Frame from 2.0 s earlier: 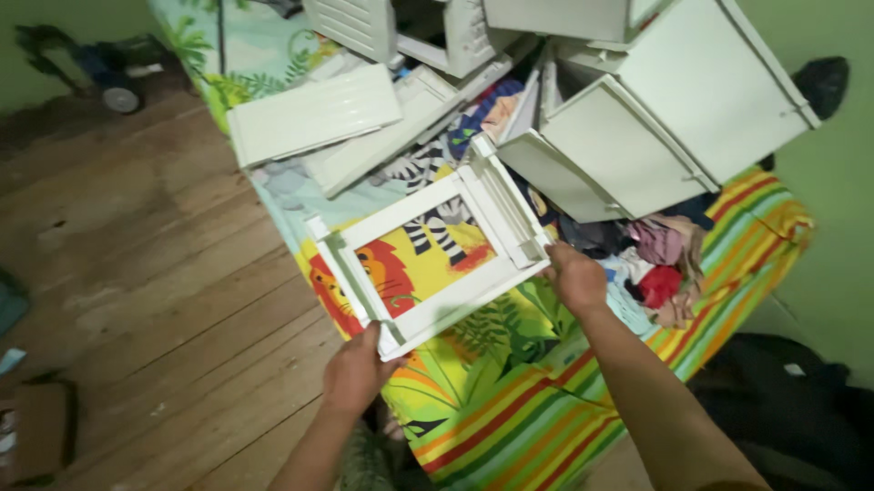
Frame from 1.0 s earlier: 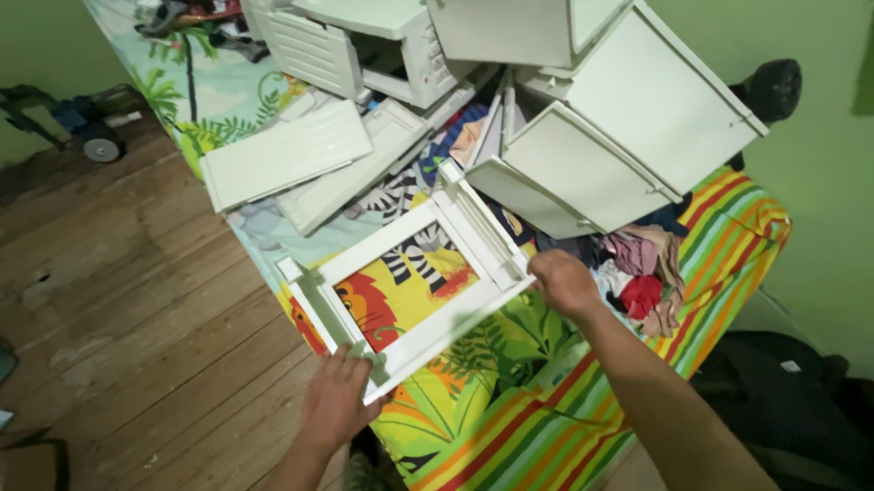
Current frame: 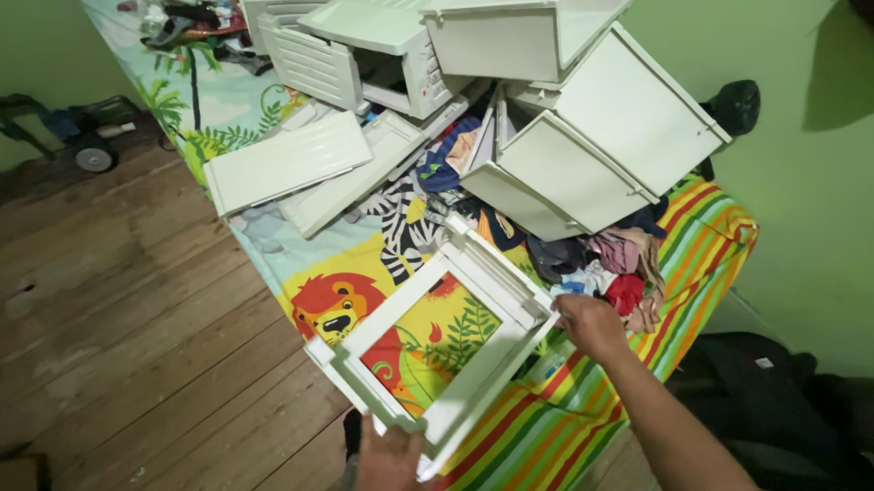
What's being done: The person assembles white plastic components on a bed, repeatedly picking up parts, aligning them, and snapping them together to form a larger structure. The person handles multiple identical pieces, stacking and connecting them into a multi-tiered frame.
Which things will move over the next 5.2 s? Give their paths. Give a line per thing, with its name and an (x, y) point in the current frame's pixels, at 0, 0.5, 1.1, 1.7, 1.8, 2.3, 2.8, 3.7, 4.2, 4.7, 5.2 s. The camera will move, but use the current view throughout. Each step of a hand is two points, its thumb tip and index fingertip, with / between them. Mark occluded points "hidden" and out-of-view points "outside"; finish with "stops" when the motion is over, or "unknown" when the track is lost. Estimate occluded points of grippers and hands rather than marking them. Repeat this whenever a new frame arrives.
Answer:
white plastic frame with short legs: (434, 346) (435, 316) (433, 307) (440, 317) (439, 317) (463, 307) (463, 314) (455, 311) stops
left hand: (440, 477)/(424, 425) (458, 433)/(438, 403) (477, 428)/(453, 393) (441, 335)/(424, 295) (414, 262)/(391, 228) (286, 194)/(274, 181) (277, 186)/(262, 168) (258, 112)/(242, 91) (264, 4)/outside outside outside
right hand: (559, 321)/(558, 307) (555, 279)/(546, 266) (502, 316)/(511, 302) (492, 325)/(530, 316) (498, 304)/(536, 292) (529, 269)/(558, 287) (539, 265)/(568, 290) (381, 133)/(402, 115) (262, 21)/outside outside outside

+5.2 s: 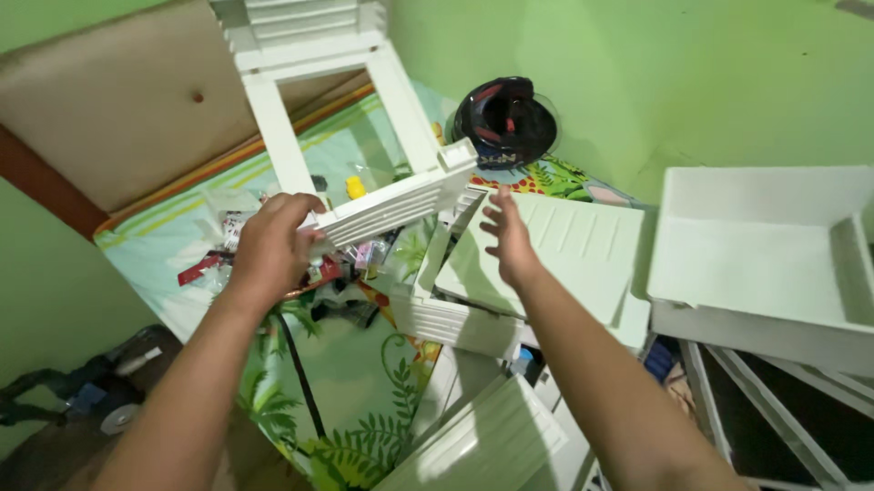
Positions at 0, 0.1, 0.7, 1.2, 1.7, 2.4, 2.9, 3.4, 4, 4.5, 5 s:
white plastic frame with tall ribbed sides: (341, 130) (361, 126) (514, 256) (606, 432) outside outside outside outside outside outside outside
left hand: (310, 231)/(319, 208) (308, 252)/(319, 228) outside outside outside outside outside outside outside outside outside
right hand: (504, 193)/(491, 197) (528, 180)/(505, 187) (667, 355)/(639, 358) outside outside outside outside outside outside outside outside

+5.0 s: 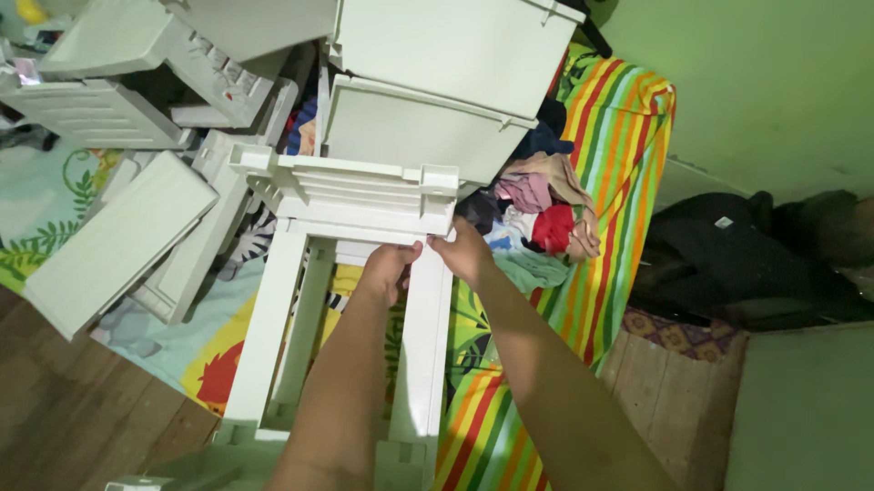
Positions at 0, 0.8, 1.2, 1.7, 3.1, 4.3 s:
white plastic frame with short legs: (348, 341) (348, 341) (348, 341) (348, 341) (336, 347) (296, 375)
white plastic frame with tall ribbed sides: (339, 334) (334, 325) (312, 322) (308, 324) (334, 307) (335, 308)
left hand: (421, 244)/(423, 246) (423, 262)/(393, 273) (424, 345)/(377, 300) (411, 349)/(365, 307) (74, 442)/(60, 433) (236, 389)/(259, 381)
right hand: (432, 239)/(442, 222) (439, 345)/(439, 345) (417, 351)/(423, 343) (406, 350)/(407, 347) (414, 343)/(422, 335) (402, 374)/(404, 368)

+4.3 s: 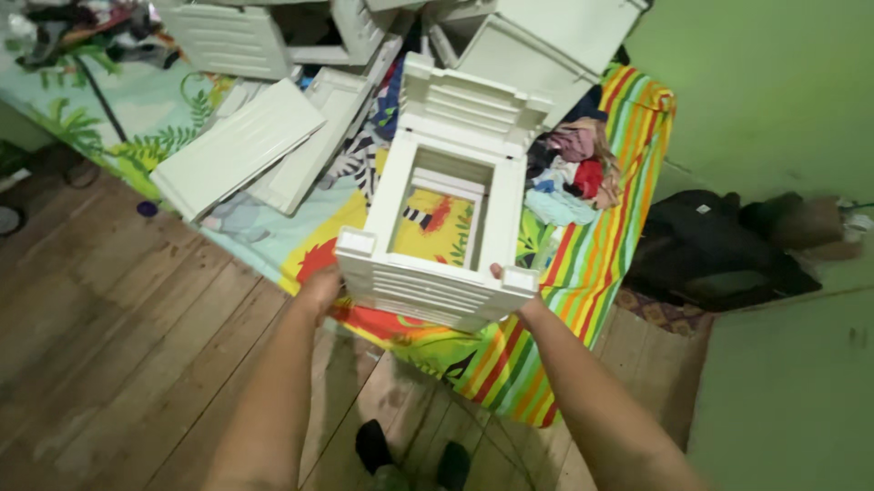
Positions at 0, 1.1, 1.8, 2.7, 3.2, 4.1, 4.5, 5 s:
white plastic frame with tall ribbed sides: (440, 207) (438, 197) (431, 200) (419, 196) (420, 201) (434, 207) (427, 208) (425, 205)
left hand: (347, 268)/(359, 270) (435, 331)/(421, 316) (459, 316)/(464, 311) (448, 309)/(454, 315) (449, 316)/(455, 314) (325, 280)/(321, 267) (317, 285)/(315, 272) (312, 282)/(310, 273)
right hand: (495, 261)/(487, 266) (496, 274)/(486, 275) (474, 324)/(492, 283) (470, 325)/(481, 287) (487, 298)/(477, 284) (496, 304)/(486, 282) (481, 327)/(496, 287) (477, 322)/(502, 277)

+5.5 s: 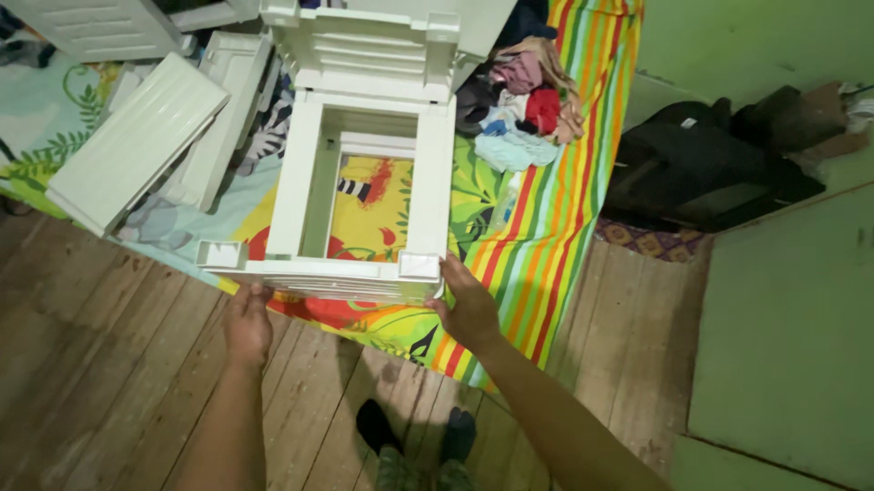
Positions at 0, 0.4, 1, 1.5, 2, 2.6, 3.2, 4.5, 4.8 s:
white plastic frame with short legs: (371, 207) (371, 207) (371, 207) (371, 207) (371, 207) (376, 207) (375, 216) (348, 198) (356, 201)
white plastic frame with tall ribbed sides: (358, 180) (357, 176) (358, 197) (366, 200) (376, 192) (369, 200) (374, 213) (349, 172) (338, 180)
left hand: (258, 283)/(262, 277) (423, 300)/(423, 286) (419, 254)/(418, 161) (419, 243)/(421, 155) (423, 209)/(403, 132) (294, 211)/(296, 122) (306, 96)/(293, 63) (281, 109)/(248, 48) (278, 93)/(250, 30)
right hand: (426, 303)/(440, 258) (434, 300)/(434, 254) (452, 151)/(478, 122) (433, 116)/(442, 103) (432, 153)/(431, 133) (403, 182)/(427, 125) (487, 294)/(452, 294) (454, 172)/(519, 143) (476, 158)/(549, 129)

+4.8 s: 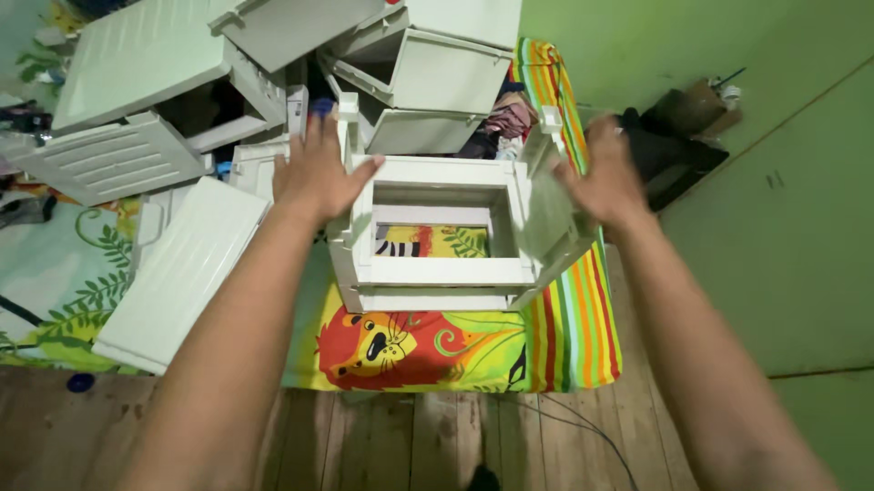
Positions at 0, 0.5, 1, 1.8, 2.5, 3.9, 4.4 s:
white plastic frame with short legs: (432, 254) (432, 254) (432, 254) (432, 254) (432, 254) (425, 236) (421, 219)
white plastic frame with tall ribbed sides: (444, 221) (446, 217) (446, 217) (438, 207) (435, 202) (436, 212) (429, 199)
left hand: (378, 162)/(328, 119) (341, 144)/(326, 128) (255, 178)/(292, 173) (337, 199)/(324, 170) (334, 201)/(325, 170) (376, 155)/(317, 116) (360, 157)/(322, 105)
right hand: (554, 161)/(601, 120) (632, 158)/(605, 160) (614, 192)/(563, 197) (423, 256)/(436, 213) (400, 268)/(424, 230) (527, 163)/(560, 111) (519, 169)/(547, 121)

